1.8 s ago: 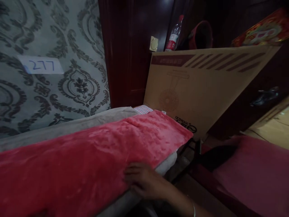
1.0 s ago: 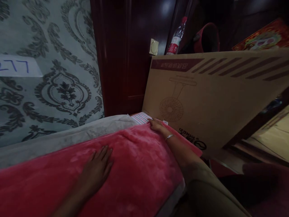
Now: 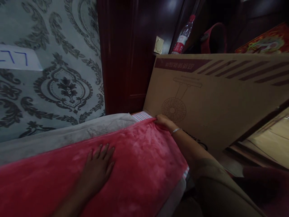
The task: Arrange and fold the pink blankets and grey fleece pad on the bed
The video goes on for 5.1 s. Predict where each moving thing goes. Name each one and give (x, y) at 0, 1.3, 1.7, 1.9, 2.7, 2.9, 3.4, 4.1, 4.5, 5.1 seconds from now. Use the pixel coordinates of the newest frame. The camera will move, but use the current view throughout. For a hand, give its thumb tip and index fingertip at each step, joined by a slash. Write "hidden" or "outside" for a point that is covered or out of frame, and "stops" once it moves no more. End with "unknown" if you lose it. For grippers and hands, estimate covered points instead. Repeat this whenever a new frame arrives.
pink fleece blanket: (95, 169) (53, 199) (38, 211) outside outside hidden outside hidden hidden hidden
left hand: (112, 161)/(114, 149) (113, 157)/(105, 139) (122, 150)/(123, 141) (117, 130)/(118, 121) (93, 148)/(97, 133) (56, 147)/(66, 128) (20, 186)/(31, 166) (36, 183)/(44, 161) outside/(68, 187) outside/(17, 207)
right hand: (155, 122)/(155, 121) (157, 173)/(154, 155) (170, 182)/(166, 165) (184, 198)/(183, 185) outside unknown

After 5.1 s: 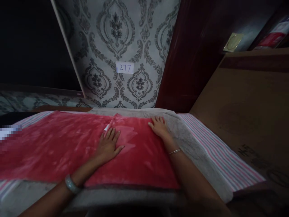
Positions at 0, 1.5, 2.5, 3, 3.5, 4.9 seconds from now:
left hand: (123, 144)/(119, 131) (131, 123)/(130, 119) (122, 119)/(122, 116) (140, 122)/(137, 115) (142, 127)/(139, 121) (135, 124)/(136, 124)
right hand: (150, 123)/(151, 117) (138, 125)/(139, 119) (160, 121)/(157, 116) (159, 127)/(157, 121) (158, 127)/(157, 122) (149, 119)/(148, 113)

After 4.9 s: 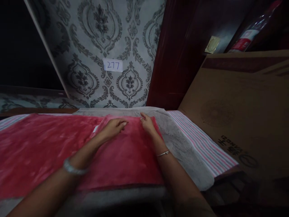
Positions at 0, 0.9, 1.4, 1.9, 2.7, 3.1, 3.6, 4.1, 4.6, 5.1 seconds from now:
left hand: (126, 124)/(127, 124) (131, 128)/(129, 128) (128, 129)/(129, 128) (127, 129)/(129, 126) (129, 129)/(129, 125) (129, 129)/(129, 125) (130, 129)/(129, 125) (130, 128)/(129, 124) (130, 128)/(129, 124) (134, 128)/(135, 121)
right hand: (140, 118)/(139, 112) (139, 122)/(139, 123) (138, 122)/(139, 122) (139, 122)/(139, 123) (139, 122)/(139, 123) (139, 122)/(139, 123) (139, 122)/(139, 123) (139, 122)/(139, 123) (139, 122)/(139, 123) (139, 122)/(139, 118)

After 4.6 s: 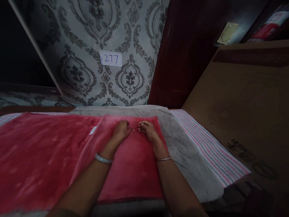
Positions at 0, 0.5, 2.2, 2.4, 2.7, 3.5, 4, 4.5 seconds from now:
pink fleece blanket: (80, 158) (80, 158) hidden (86, 160) (91, 164) (103, 157) (109, 156) (109, 155)
left hand: (129, 129)/(128, 125) (134, 129)/(135, 122) unknown
right hand: (139, 123)/(140, 124) (140, 124)/(139, 118) (139, 128)/(141, 122) (139, 128)/(141, 122) (140, 125)/(140, 120) (134, 121)/(139, 112) (150, 126)/(149, 119) (150, 122)/(150, 113)

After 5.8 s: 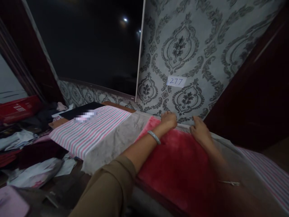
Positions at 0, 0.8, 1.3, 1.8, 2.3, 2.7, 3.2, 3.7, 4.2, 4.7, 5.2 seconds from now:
left hand: (178, 123)/(174, 117) (169, 129)/(165, 124) (158, 123)/(155, 119) (163, 132)/(164, 127) (166, 133)/(165, 126) (166, 134)/(165, 127) (166, 134)/(165, 127) (167, 135)/(166, 127) (166, 135)/(165, 127) (156, 132)/(153, 125) (181, 142)/(179, 133)
right hand: (191, 127)/(192, 117) (189, 138)/(190, 134) (197, 140)/(199, 136) (165, 136)/(165, 130) (207, 152)/(212, 146) (167, 154)/(172, 142) (197, 188)/(205, 174) (175, 132)/(176, 124) (191, 137)/(195, 133) (194, 139)/(199, 136) (196, 141)/(199, 137)

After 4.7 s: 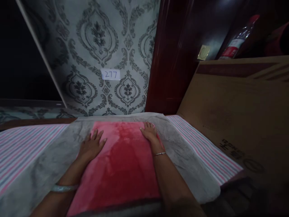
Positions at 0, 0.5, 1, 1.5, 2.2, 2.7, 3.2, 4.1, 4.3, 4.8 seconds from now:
left hand: (104, 139)/(101, 132) (130, 137)/(128, 128) (116, 151)/(112, 140) (90, 187)/(90, 166) (77, 176)/(78, 169) (69, 176)/(71, 179) (85, 143)/(91, 138) (125, 127)/(121, 123) (124, 127)/(122, 121) (125, 127)/(123, 122)
right hand: (141, 128)/(144, 123) (142, 128)/(145, 123) (142, 129)/(145, 124) (143, 129)/(145, 125) (143, 130)/(146, 125) (144, 130)/(146, 125) (143, 129)/(145, 125) (139, 124)/(140, 119) (128, 127)/(128, 122) (143, 126)/(145, 123)

